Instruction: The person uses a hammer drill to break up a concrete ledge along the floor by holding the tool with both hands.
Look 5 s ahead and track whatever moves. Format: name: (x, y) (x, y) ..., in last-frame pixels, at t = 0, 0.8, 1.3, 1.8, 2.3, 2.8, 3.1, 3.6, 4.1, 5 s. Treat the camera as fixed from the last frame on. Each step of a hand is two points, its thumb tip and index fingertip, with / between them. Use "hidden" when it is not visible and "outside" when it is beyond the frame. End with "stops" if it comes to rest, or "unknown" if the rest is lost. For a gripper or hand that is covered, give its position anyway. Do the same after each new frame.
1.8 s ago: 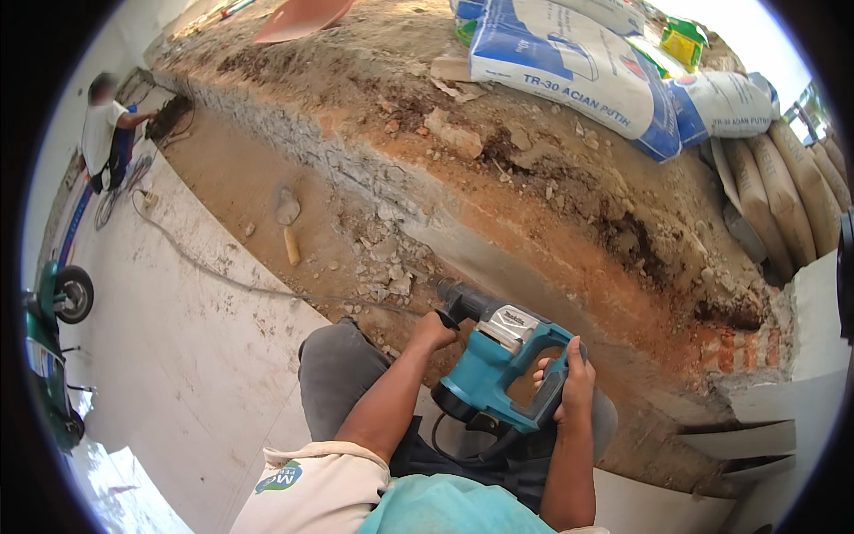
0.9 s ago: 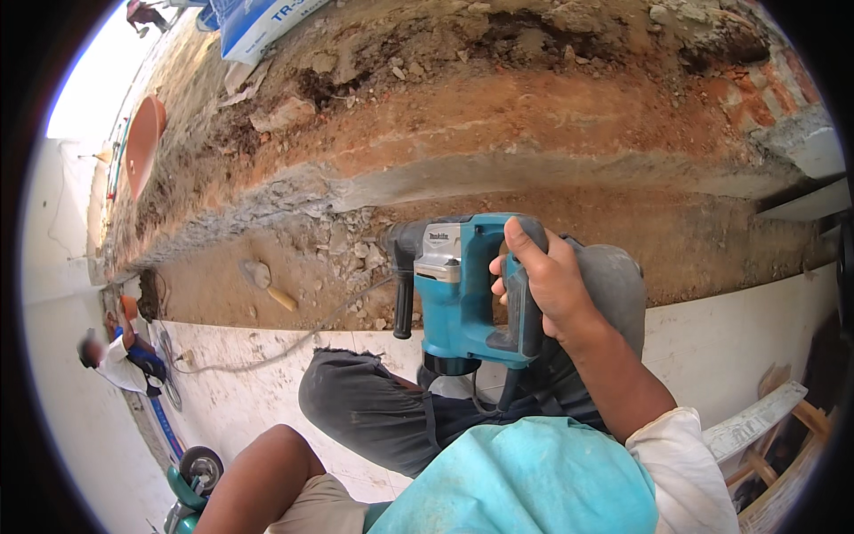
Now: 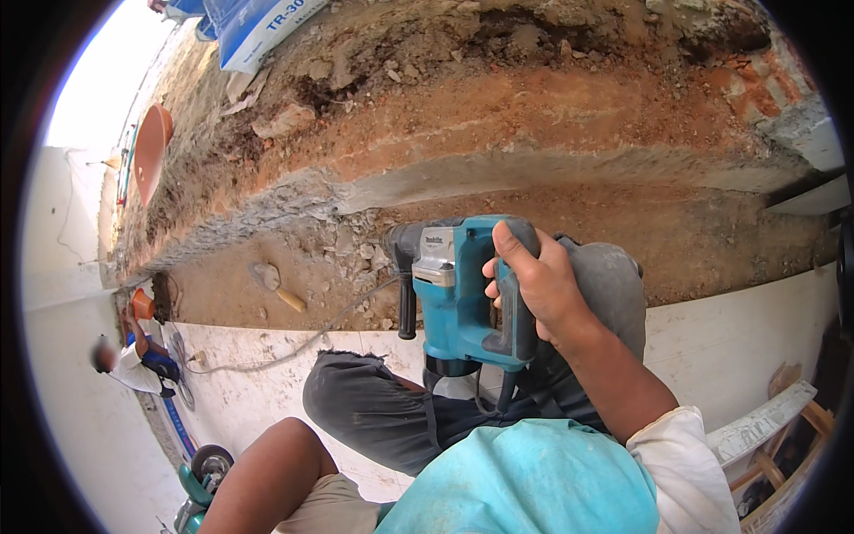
teal Makita hammer drill: (454, 280) (458, 277) (467, 278) (473, 269) (490, 255) (466, 283) (425, 309) (350, 320) (289, 356) (296, 294)
left hand: outside (326, 267)/(325, 268) (429, 294)/(414, 288) (442, 275)/(435, 283) (454, 267)/(448, 271) (451, 262)/(449, 264) (425, 266)/(429, 268) (377, 247)/(379, 235) (323, 342)/(328, 332) (348, 227)/(358, 218)
right hand: (499, 224)/(493, 247) (505, 221)/(499, 241) (523, 211)/(515, 238) (527, 198)/(518, 230) (543, 182)/(535, 218) (460, 262)/(477, 264) (356, 363)/(390, 339) (289, 435)/(309, 411) (284, 438)/(279, 415) (231, 390)/(231, 371)

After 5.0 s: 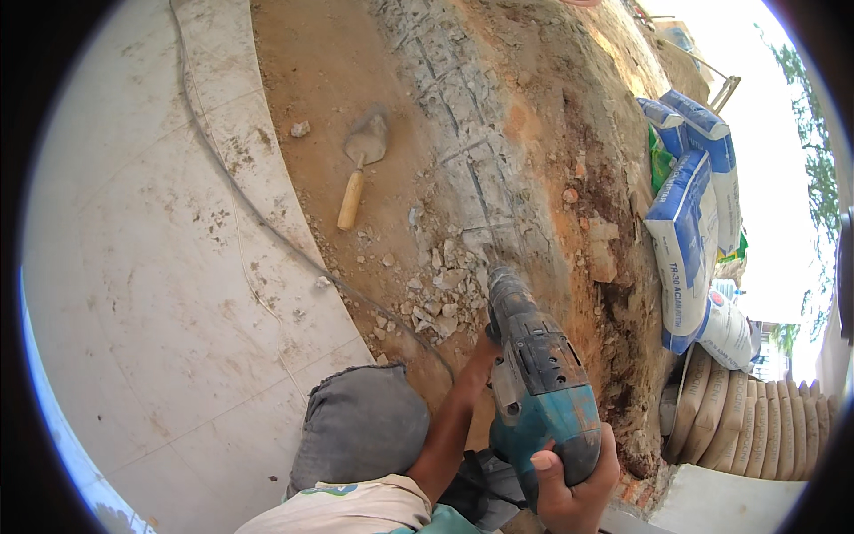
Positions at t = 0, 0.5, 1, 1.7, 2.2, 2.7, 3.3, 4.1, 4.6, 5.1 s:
teal Makita hammer drill: (536, 380) (533, 372) (540, 374) (555, 370) (559, 349) (494, 410) (510, 452) (488, 419) (495, 402) (534, 389)
left hand: (520, 336)/(519, 333) (513, 337)/(509, 334) (510, 332)/(503, 329) (522, 335)/(510, 330) (515, 331)/(498, 322) (461, 359)/(448, 343) (493, 395)/(480, 378) (494, 381)/(492, 367) (503, 373)/(512, 367) (504, 347)/(497, 340)
right hand: (536, 451)/(568, 440) (542, 425)/(562, 423) (581, 426)/(584, 413) (633, 388)/(614, 389) (646, 343)/(625, 355) (568, 447)/(543, 444) (562, 511)/(547, 496) (456, 512)/(489, 499) (449, 486)/(504, 473) (586, 421)/(585, 424)

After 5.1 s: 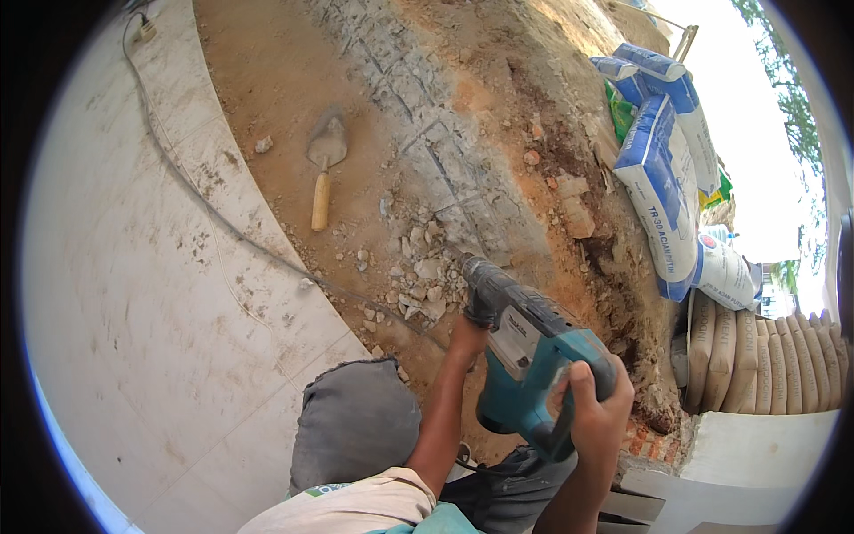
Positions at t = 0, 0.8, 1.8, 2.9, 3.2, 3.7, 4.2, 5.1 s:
teal Makita hammer drill: (527, 354) (525, 392) (539, 356) (521, 397) (507, 386) (482, 363) (532, 351) (547, 348)
left hand: (494, 319)/(486, 315) (495, 346)/(488, 338) (499, 322)/(491, 320) (492, 339)/(481, 331) (485, 331)/(481, 320) (491, 337)/(495, 333) (501, 307)/(502, 306) (497, 308)/(489, 306)
right hand: (578, 370)/(581, 377) (558, 459)/(560, 450) (596, 361)/(591, 366) (558, 462)/(558, 450) (515, 464)/(534, 448) (446, 452)/(499, 429) (559, 392)/(573, 381) (605, 353)/(601, 359)

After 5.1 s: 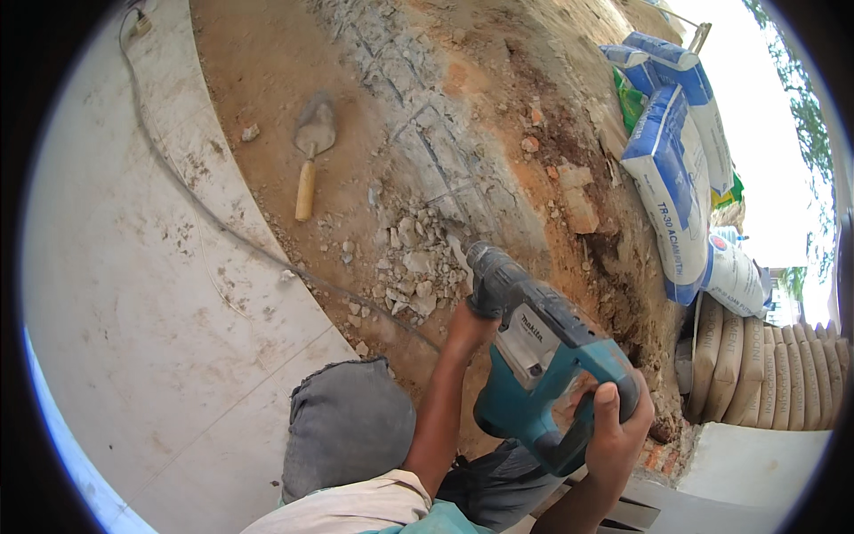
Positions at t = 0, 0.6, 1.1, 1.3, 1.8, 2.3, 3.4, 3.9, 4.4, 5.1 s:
teal Makita hammer drill: (540, 354) (514, 379) (469, 403) (473, 409) (480, 408) (538, 436) (531, 439) (534, 435) (531, 434) (508, 412)
left hand: (491, 305)/(483, 303) (476, 323)/(456, 317) (438, 343)/(421, 331) (435, 355)/(419, 343) (426, 364)/(409, 354) (578, 344)/(568, 323) (609, 376)/(601, 398) (590, 360)/(584, 368) (559, 355)/(546, 327) (457, 375)/(440, 358)
right hand: (600, 370)/(596, 375) (588, 404)/(565, 405) (559, 437)/(536, 433) (566, 441)/(544, 436) (580, 432)/(551, 428) (587, 431)/(558, 426) (583, 434)/(560, 431) (585, 431)/(560, 429) (590, 429)/(564, 426) (596, 425)/(569, 420)

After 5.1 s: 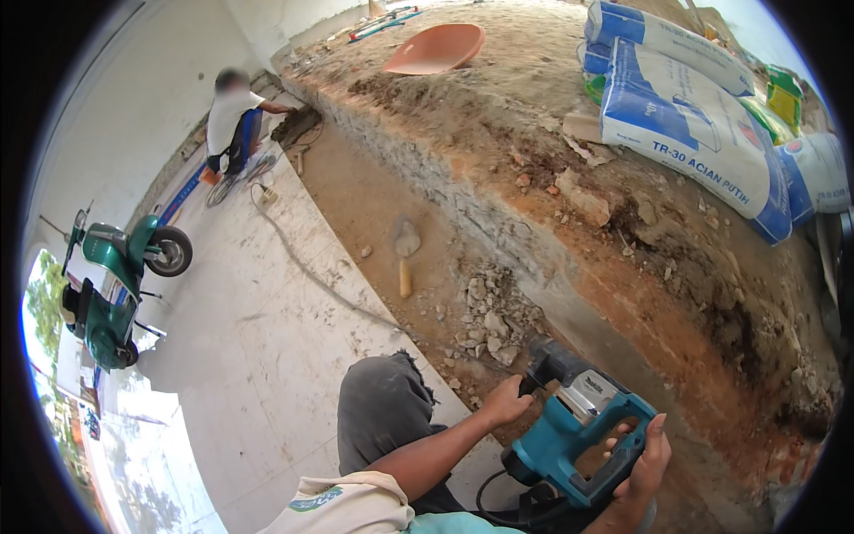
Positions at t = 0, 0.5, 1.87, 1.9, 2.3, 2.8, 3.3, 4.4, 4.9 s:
teal Makita hammer drill: (574, 421) (575, 418) (576, 420) (577, 420) (567, 422) (593, 429) (688, 464) (671, 178) (621, 151)
left hand: (532, 395)/(522, 385) (536, 403)/(526, 404) (537, 400)/(525, 402) (537, 400)/(525, 402) (540, 397)/(532, 399) (564, 395)/(559, 396) (665, 402)/(661, 408) (659, 245)/(656, 261) (650, 218)/(648, 231)
right hand: (666, 412)/(637, 417) (659, 411)/(635, 415) (656, 410)/(632, 419) (656, 410)/(631, 419) (638, 414)/(621, 421) (639, 453)/(646, 438) unknown

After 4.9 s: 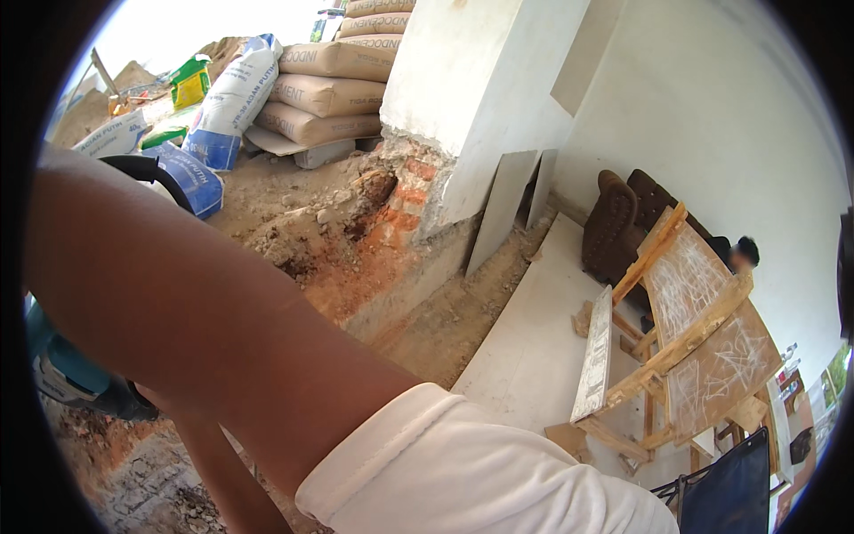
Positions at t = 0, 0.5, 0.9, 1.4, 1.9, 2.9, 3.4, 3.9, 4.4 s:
teal Makita hammer drill: (73, 367) (99, 290) (102, 286) (94, 290) (86, 319) (89, 322) (101, 296) stops
left hand: (134, 351)/(142, 359) (159, 336)/(171, 342) (158, 326)/(169, 334) (151, 330)/(165, 332) (152, 344)/(162, 351) (155, 338)/(165, 347) (152, 332)/(167, 335) (162, 329)/(173, 339) (160, 332)/(170, 337)

